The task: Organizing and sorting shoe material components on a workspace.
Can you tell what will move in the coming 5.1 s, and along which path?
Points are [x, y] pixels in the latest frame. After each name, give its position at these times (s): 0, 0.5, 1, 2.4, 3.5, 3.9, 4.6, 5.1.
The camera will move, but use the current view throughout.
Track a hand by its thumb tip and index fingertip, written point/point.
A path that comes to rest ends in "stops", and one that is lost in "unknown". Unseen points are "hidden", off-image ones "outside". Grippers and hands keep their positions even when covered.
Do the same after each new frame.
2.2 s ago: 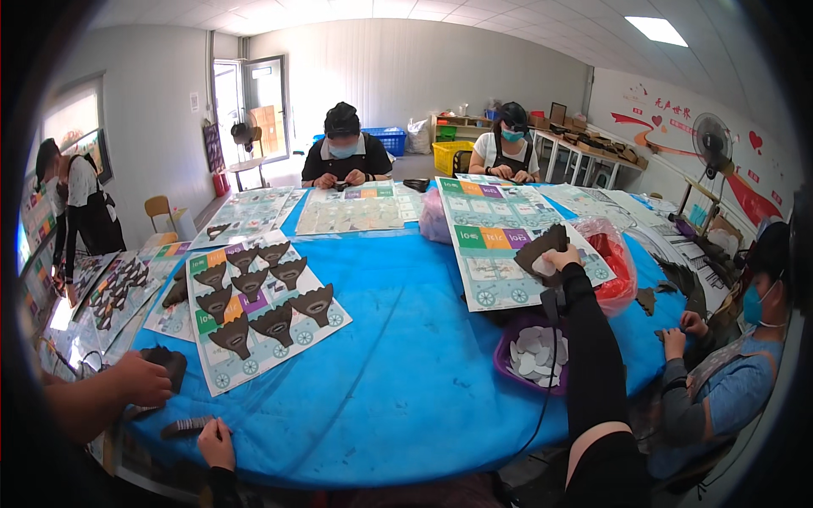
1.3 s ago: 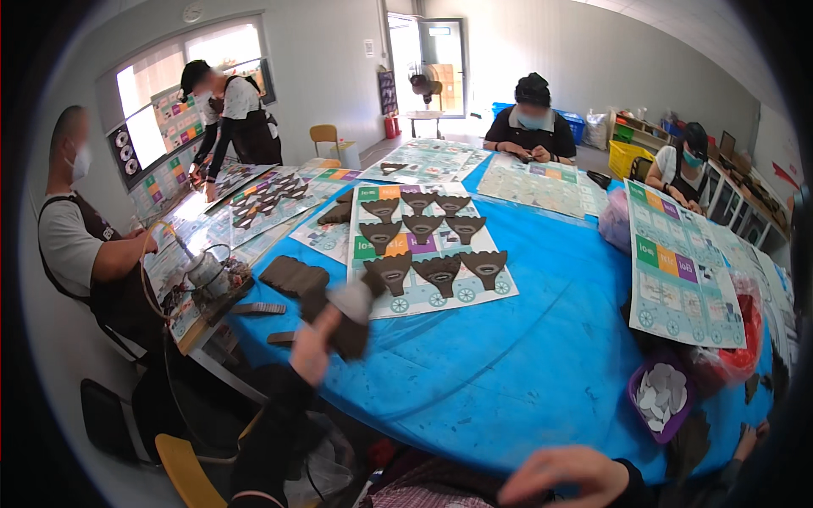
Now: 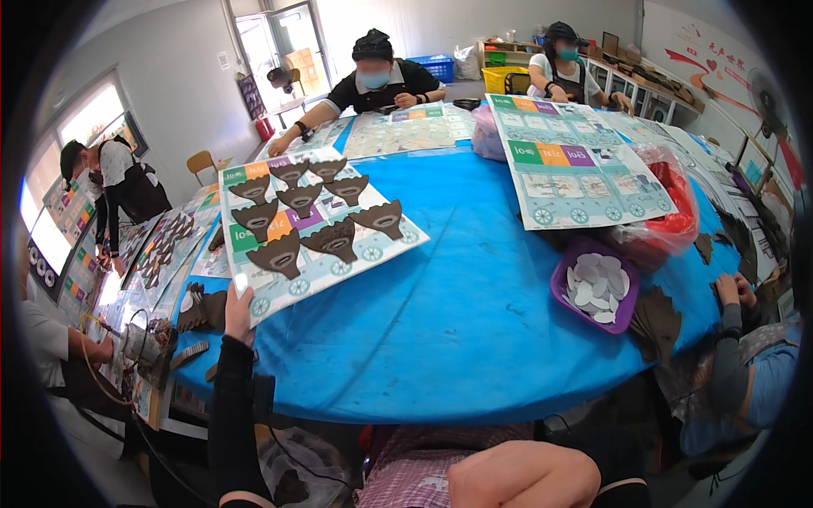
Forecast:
printed board with nine brown shoe pieces: [309, 224] [434, 292] [432, 299] stops
white oval patch: hidden hidden hidden [409, 354] [398, 361] [396, 362] [392, 361] [383, 401]
left hand: [251, 287]/[249, 272] [326, 363]/[323, 341] [342, 373]/[332, 346] [388, 387]/[387, 367] [383, 360]/[375, 363] [381, 362]/[372, 364] [416, 405]/[404, 360] [445, 417]/[453, 393]
right hand: outside outside [642, 441]/[649, 429] [428, 349]/[433, 348] [413, 356]/[426, 353] [411, 356]/[424, 352] [590, 291]/[596, 281] [586, 292]/[590, 283]

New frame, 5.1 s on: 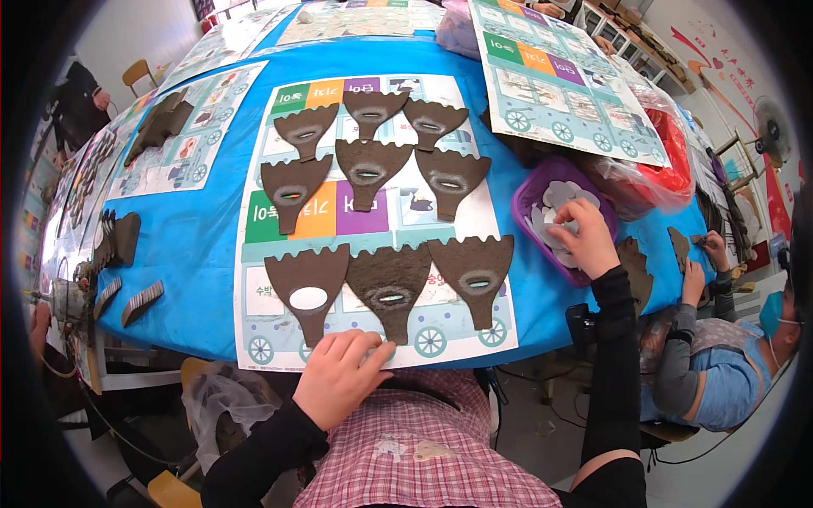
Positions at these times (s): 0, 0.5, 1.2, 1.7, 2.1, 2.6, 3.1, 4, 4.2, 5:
white oval patch: [563, 229] [431, 321] [387, 355] stops
left hand: [378, 370]/[388, 342] [375, 431]/[384, 421] [376, 416]/[393, 389] [376, 415]/[393, 391] [377, 413]/[394, 389] [377, 418]/[399, 370] [371, 413]/[390, 366] [380, 422]/[390, 368] [373, 409]/[384, 368] [396, 424]/[378, 356]
right hand: [556, 232]/[563, 223] [454, 325]/[458, 322] [407, 347]/[416, 345] [407, 345]/[416, 344] [407, 345]/[417, 340] [408, 350]/[416, 344] [584, 237]/[592, 225] [431, 382]/[410, 351] [430, 384]/[406, 354] [407, 366]/[412, 347]

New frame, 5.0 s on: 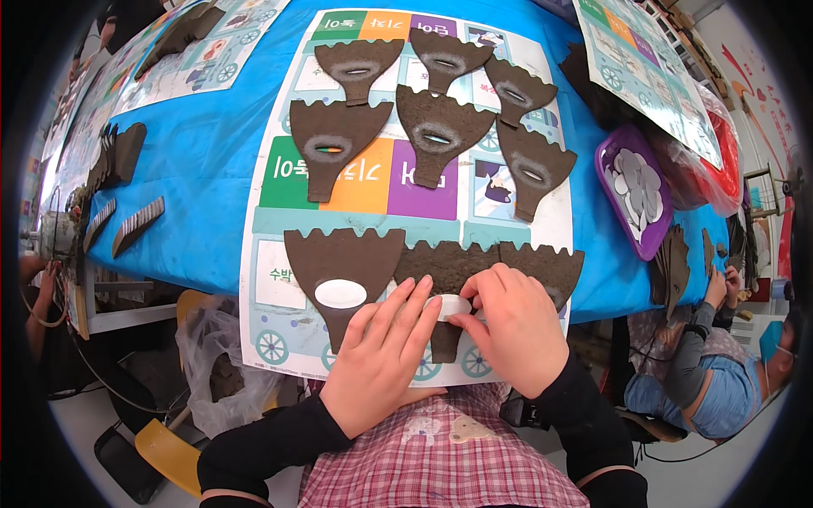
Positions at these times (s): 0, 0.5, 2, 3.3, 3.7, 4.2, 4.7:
white oval patch: hidden hidden hidden hidden hidden [640, 162] [551, 292]
left hand: [436, 389]/[433, 305] [434, 355]/[439, 280] [420, 380]/[449, 350] [498, 374]/[528, 343] [509, 380]/[545, 342] [502, 382]/[533, 346] [495, 375]/[531, 346]
right hand: [462, 320]/[474, 298] [466, 302]/[475, 294] [467, 289]/[477, 286] [629, 208]/[634, 191] [625, 203]/[628, 181] [643, 173]/[645, 165] [578, 289]/[569, 287]

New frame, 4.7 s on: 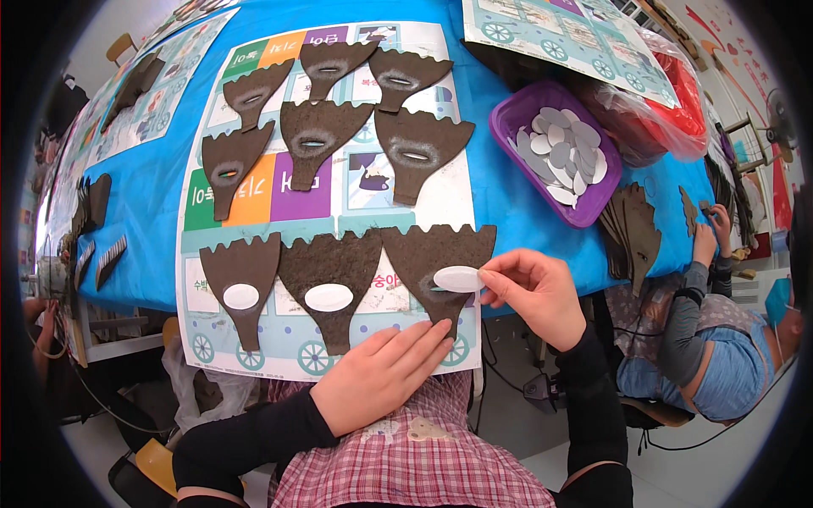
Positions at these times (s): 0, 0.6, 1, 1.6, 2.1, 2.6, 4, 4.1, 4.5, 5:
white oval patch: [459, 279] [444, 287] stops
white oval patch: hidden hidden hidden hidden hidden hidden hidden hidden [577, 148] [590, 129]
left hand: [411, 373]/[446, 340] [412, 373]/[446, 338] [412, 372]/[446, 338] [423, 382]/[446, 335] [433, 391]/[443, 337] [439, 381]/[445, 306] [432, 368]/[443, 309] [421, 364]/[434, 302] [334, 319]/[350, 251] [394, 285]/[413, 221]
right hand: [490, 272]/[484, 272] [470, 282]/[478, 278] [471, 282]/[479, 279] [470, 282]/[479, 280] [468, 283]/[478, 281] [516, 237]/[520, 233] [571, 177]/[582, 149] [569, 170]/[581, 145] [581, 159]/[583, 148] [597, 139]/[599, 133]

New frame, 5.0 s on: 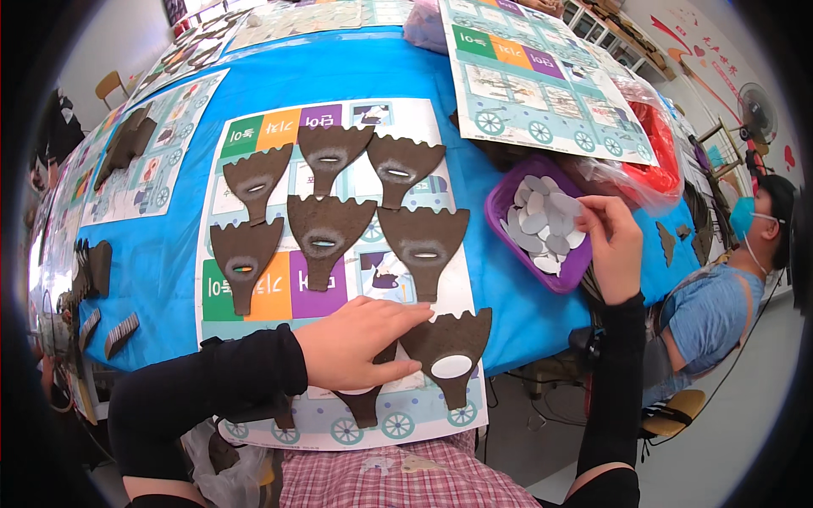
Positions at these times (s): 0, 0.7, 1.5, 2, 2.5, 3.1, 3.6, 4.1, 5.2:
white oval patch: [569, 206] [423, 256] stops
white oval patch: hidden hidden hidden hidden hidden hidden hidden [535, 225] [349, 253]
left hand: [411, 369]/[419, 311] [390, 349]/[410, 300] [389, 348]/[408, 300] [389, 346]/[407, 299] [389, 345]/[407, 299] [411, 316]/[428, 265] [411, 301]/[421, 252] [296, 328]/[311, 290] unknown
right hand: [575, 215]/[577, 209] [443, 250]/[450, 255] [442, 251]/[448, 255] [446, 244]/[451, 250] [442, 247]/[450, 252] [439, 250]/[453, 245] [534, 235]/[538, 218] [536, 235]/[535, 222] [350, 239]/[362, 241]

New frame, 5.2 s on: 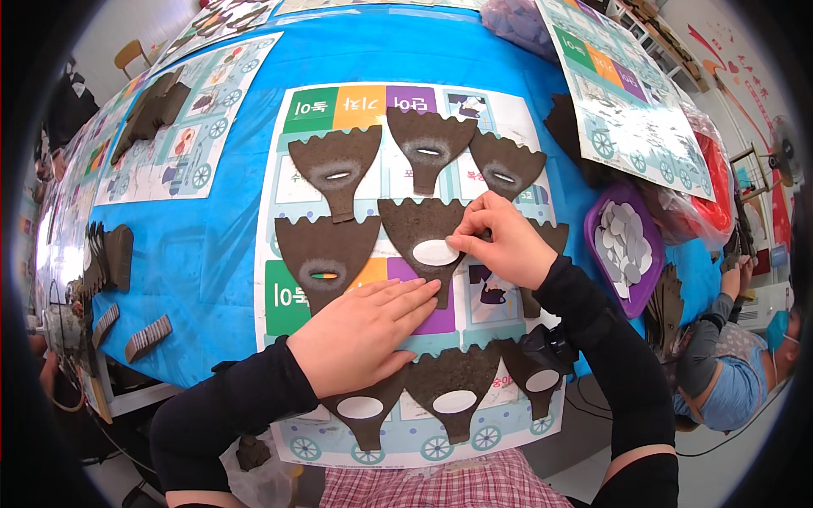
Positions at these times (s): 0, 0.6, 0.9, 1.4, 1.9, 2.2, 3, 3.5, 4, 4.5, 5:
white oval patch: hidden hidden hidden hidden [623, 216] [410, 243] [317, 284] [341, 267] [341, 267] [331, 271] [328, 273]
right hand: [455, 243]/[463, 245] [451, 243]/[460, 241] [522, 212]/[524, 208] [615, 250]/[622, 222] [623, 216]/[626, 216] [455, 260]/[441, 250] [330, 274]/[339, 271] [346, 254]/[358, 249] [347, 253]/[360, 248] [342, 256]/[357, 250] [439, 183]/[451, 181]

